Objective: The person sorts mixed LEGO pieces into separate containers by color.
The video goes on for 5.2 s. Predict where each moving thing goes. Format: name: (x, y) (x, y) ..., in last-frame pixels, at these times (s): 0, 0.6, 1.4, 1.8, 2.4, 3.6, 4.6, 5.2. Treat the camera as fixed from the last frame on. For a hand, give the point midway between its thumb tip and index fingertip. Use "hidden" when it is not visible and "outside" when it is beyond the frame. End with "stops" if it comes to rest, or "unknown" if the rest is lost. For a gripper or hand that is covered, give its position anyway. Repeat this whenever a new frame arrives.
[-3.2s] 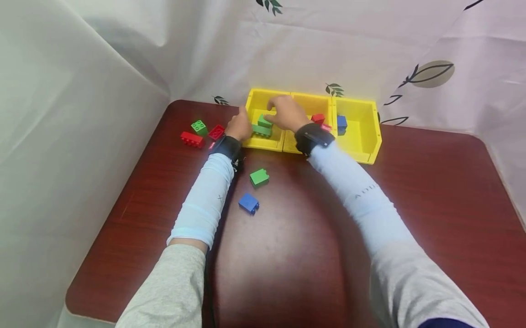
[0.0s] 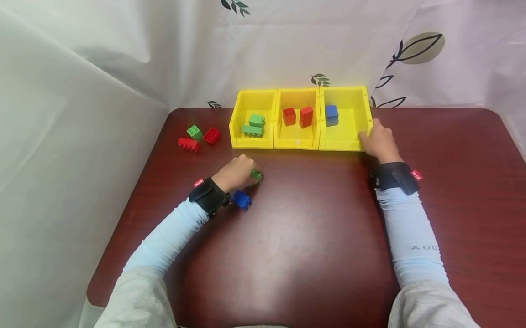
green LEGO brick: (256, 175) (256, 175) (252, 114) hidden hidden (258, 127) stops
green LEGO brick: (195, 132) (195, 132) (195, 132) (195, 132) (195, 132) hidden (196, 133) (221, 105)
left hand: (261, 179) (260, 179) (257, 114) (255, 122) (257, 125) (215, 108) (197, 131) (226, 100)

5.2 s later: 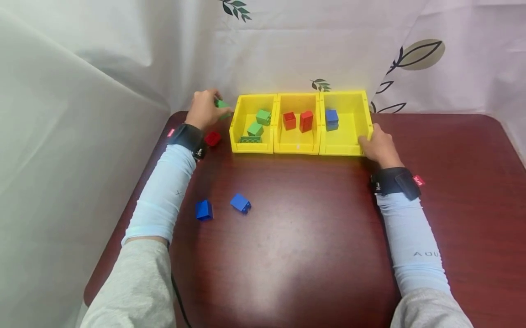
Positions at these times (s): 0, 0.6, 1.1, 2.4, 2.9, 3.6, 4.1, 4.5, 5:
green LEGO brick: (222, 108) (260, 118) (260, 119) (249, 127) stops
long red LEGO brick: (188, 147) (188, 147) (188, 147) (188, 147) (188, 148) (191, 140) (240, 98) (298, 113) (298, 138)
left hand: (227, 103) (263, 121) (263, 122) (210, 119) (189, 149) (192, 141) (241, 101) (297, 114) (299, 130)

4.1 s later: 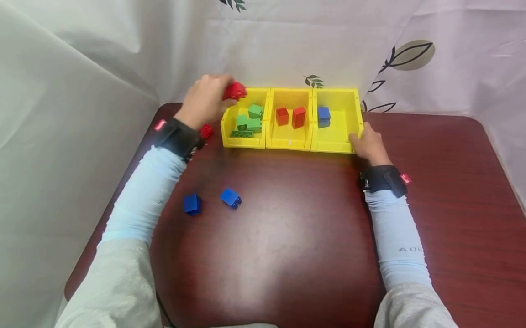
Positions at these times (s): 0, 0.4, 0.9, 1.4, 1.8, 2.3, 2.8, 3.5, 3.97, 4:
long red LEGO brick: (234, 91) (292, 109) (291, 134) (291, 134) (285, 132) stops
short red LEGO brick: (205, 132) (205, 132) (205, 132) (205, 132) (205, 132) (205, 132) (205, 128) (200, 111) (241, 86) (246, 87)
left hand: (235, 94) (291, 110) (292, 126) (293, 126) (285, 121) (204, 111) (201, 126) (197, 108) (240, 84) (245, 84)

